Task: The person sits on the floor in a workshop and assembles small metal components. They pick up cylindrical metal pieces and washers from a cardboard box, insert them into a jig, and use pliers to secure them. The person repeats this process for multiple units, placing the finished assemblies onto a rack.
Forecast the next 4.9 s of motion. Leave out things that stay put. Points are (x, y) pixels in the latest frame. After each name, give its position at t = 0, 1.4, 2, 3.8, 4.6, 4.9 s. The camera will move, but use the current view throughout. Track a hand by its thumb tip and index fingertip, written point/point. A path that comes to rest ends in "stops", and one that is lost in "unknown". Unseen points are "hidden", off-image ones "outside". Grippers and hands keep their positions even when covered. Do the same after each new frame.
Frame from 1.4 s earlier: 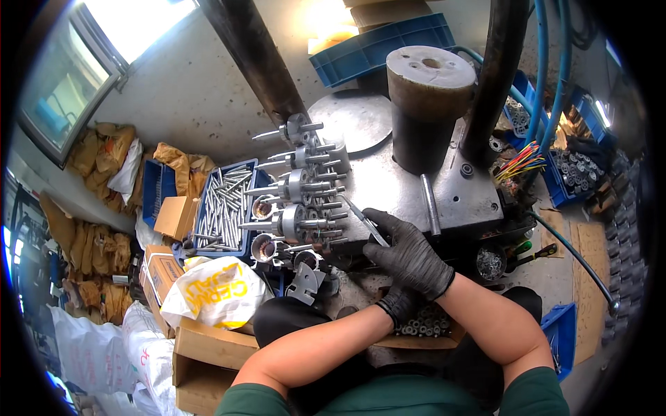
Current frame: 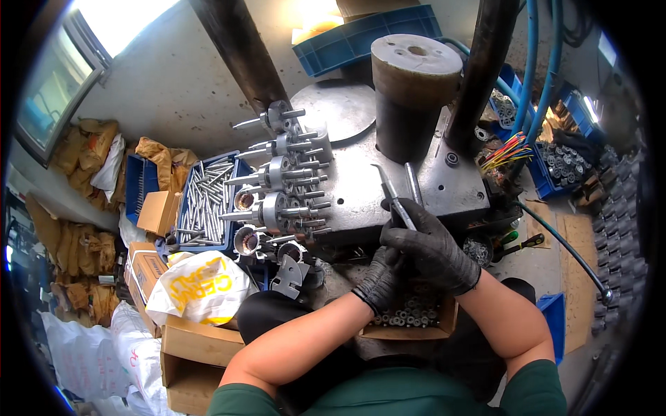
metal snap-ring pliers: (395, 200) (448, 219) (441, 219) (350, 224) (338, 227) (339, 224)
left hand: (413, 250)/(407, 251) (418, 245)/(425, 239) (418, 240)/(414, 237) (408, 259)/(418, 259) (405, 265)/(413, 262) (410, 274)/(417, 271)
right hand: (391, 235)/(383, 210) (435, 246)/(436, 224) (430, 252)/(432, 215) (353, 252)/(345, 218) (338, 246)/(334, 219) (333, 250)/(328, 238)

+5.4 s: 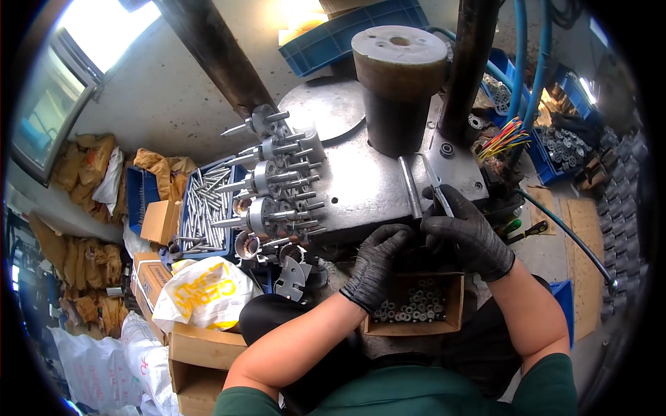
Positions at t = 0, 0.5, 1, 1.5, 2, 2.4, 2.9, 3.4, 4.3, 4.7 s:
metal snap-ring pliers: (438, 191) (437, 230) (439, 238) (439, 238) (443, 238) (439, 242) (426, 254) (366, 230) (348, 220) (347, 223)
small metal snap ring: hidden hidden hidden hidden (415, 235) (408, 239) (404, 251) (342, 211) hidden hidden
left hand: (406, 234)/(409, 227) (406, 231)/(405, 223) (409, 234)/(409, 228) (409, 235)/(410, 230) (410, 233)/(410, 234) (399, 230)/(400, 244) (393, 229)/(400, 236) (422, 260)/(426, 258) (421, 265)/(421, 257) (423, 267)/(422, 263)
right hand: (430, 223)/(422, 198) (457, 250)/(446, 214) (468, 247)/(447, 222) (467, 245)/(447, 223) (471, 247)/(452, 224) (468, 249)/(448, 227) (456, 259)/(439, 237) (368, 252)/(364, 233) (349, 241)/(354, 245) (345, 245)/(352, 248)

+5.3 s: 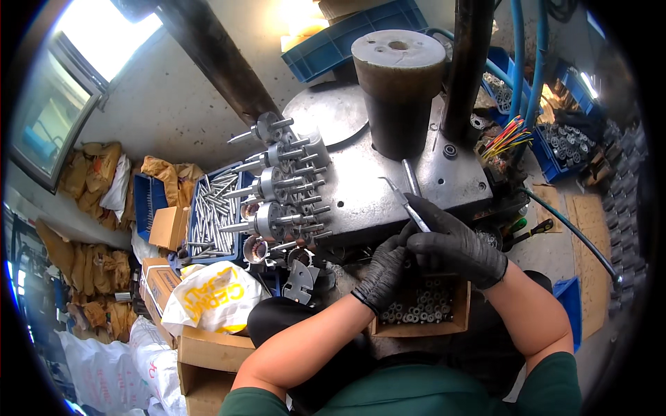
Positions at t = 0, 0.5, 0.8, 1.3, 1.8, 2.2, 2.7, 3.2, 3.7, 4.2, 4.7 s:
metal snap-ring pliers: (409, 208) (428, 232) (427, 234) (425, 233) (416, 213) (357, 187) (346, 177) (344, 176) (332, 184) (365, 175) (441, 205)
small metal snap ring: hidden hidden (398, 228) (399, 228) (379, 193) (326, 161) hidden hidden hidden hidden hidden
left hand: (414, 246)/(416, 247) (390, 227)/(391, 230) (391, 225)/(394, 230) (390, 224)/(392, 228) (398, 228)/(398, 221) (427, 245)/(432, 237) (433, 254)/(434, 245) (440, 256)/(440, 251) (436, 251)/(440, 249) (432, 247)/(431, 234) (407, 234)/(410, 225)
right hand: (412, 249)/(401, 211) (457, 251)/(440, 224) (456, 252)/(438, 225) (453, 252)/(434, 225) (436, 240)/(418, 205) (365, 220)/(358, 180) (347, 206)/(345, 173) (346, 205)/(340, 170) (328, 211)/(323, 174) (362, 209)/(359, 171) (440, 240)/(434, 197)

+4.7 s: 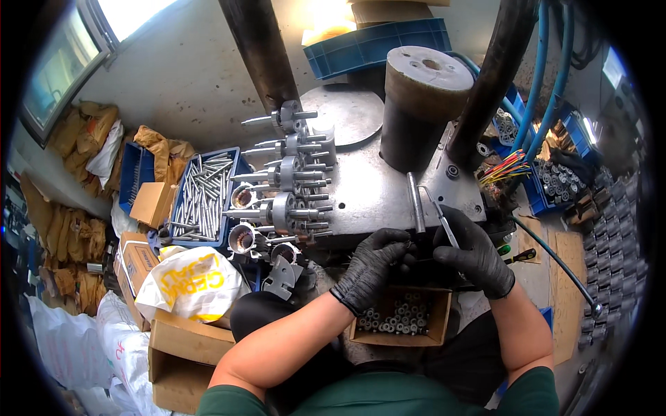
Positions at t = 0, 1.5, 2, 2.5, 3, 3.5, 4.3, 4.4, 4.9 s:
metal snap-ring pliers: (443, 220) (433, 229) (367, 204) (350, 194) (345, 196) (336, 202) stops
small metal snap ring: hidden (401, 208) (342, 181) hidden hidden hidden hidden hidden hidden
left hand: (404, 244)/(407, 236) (389, 230)/(400, 224) (418, 268)/(420, 257) (422, 272)/(419, 262) (417, 267)/(416, 257) (404, 263)/(409, 257) (397, 261)/(407, 260) (398, 261)/(408, 260) (406, 271)/(407, 263)
right hand: (439, 253)/(436, 212) (439, 255)/(432, 220) (366, 228)/(368, 199) (349, 219)/(349, 186) (343, 218)/(343, 185) (331, 221)/(330, 198) (330, 224)/(339, 193) stops

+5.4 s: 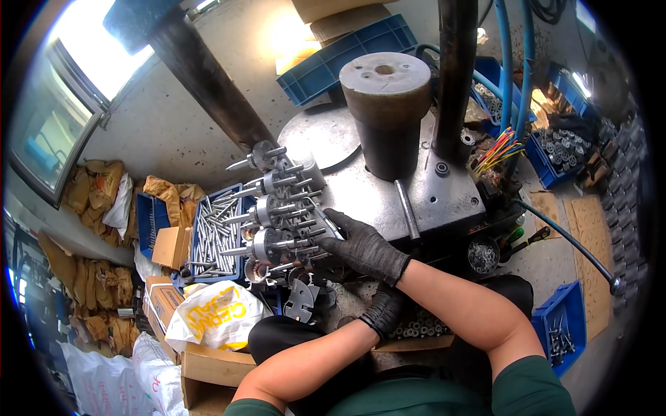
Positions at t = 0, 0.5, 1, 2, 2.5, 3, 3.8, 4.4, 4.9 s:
metal snap-ring pliers: (328, 222) (327, 223) (325, 218) (417, 255) (417, 254) (411, 243) (344, 219) (338, 219) (338, 225)
small metal snap ring: hidden hidden hidden (389, 251) (387, 251) (377, 232) hidden hidden hidden
left hand: (412, 279)/(411, 268) (408, 280)/(411, 273) (413, 278)/(412, 267) (383, 250)/(386, 250) (383, 251)/(384, 253) (381, 247)/(384, 246) (420, 277)/(428, 274) stops
right hand: (323, 245)/(328, 212) (320, 244)/(328, 212) (323, 237)/(311, 230) (443, 263)/(426, 241) (442, 263)/(422, 240) (429, 258)/(413, 231) (346, 238)/(347, 221) (345, 237)/(345, 217) (335, 241)/(335, 238)

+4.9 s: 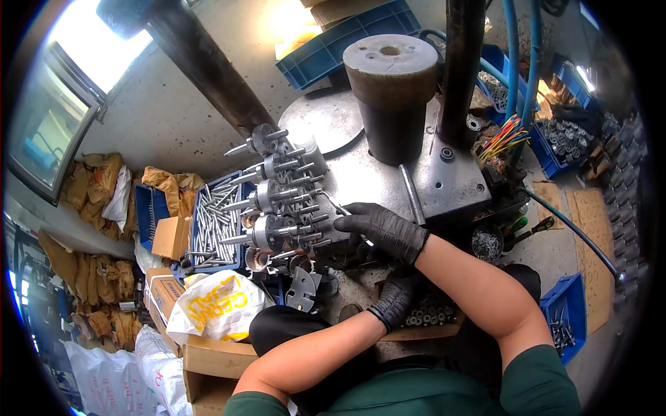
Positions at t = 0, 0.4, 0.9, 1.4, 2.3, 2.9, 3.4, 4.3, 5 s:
metal snap-ring pliers: (342, 211) (406, 188) (439, 227) (448, 219) (451, 219) (462, 207) (459, 212) (423, 230) (419, 234)
left hand: (428, 267)/(430, 263) (414, 251)/(420, 246) (417, 252)/(417, 243) (422, 254)/(421, 246) (424, 256)/(423, 244) (426, 258)/(428, 248) (423, 256)/(429, 250) (384, 225)/(388, 228) (384, 225)/(385, 229)
right hand: (340, 227)/(338, 224) (400, 230)/(396, 201) (426, 258)/(425, 238) (434, 250)/(433, 234) (434, 254)/(434, 236) (441, 247)/(441, 231) (436, 250)/(440, 234) (450, 253)/(434, 218) (452, 247)/(429, 223)

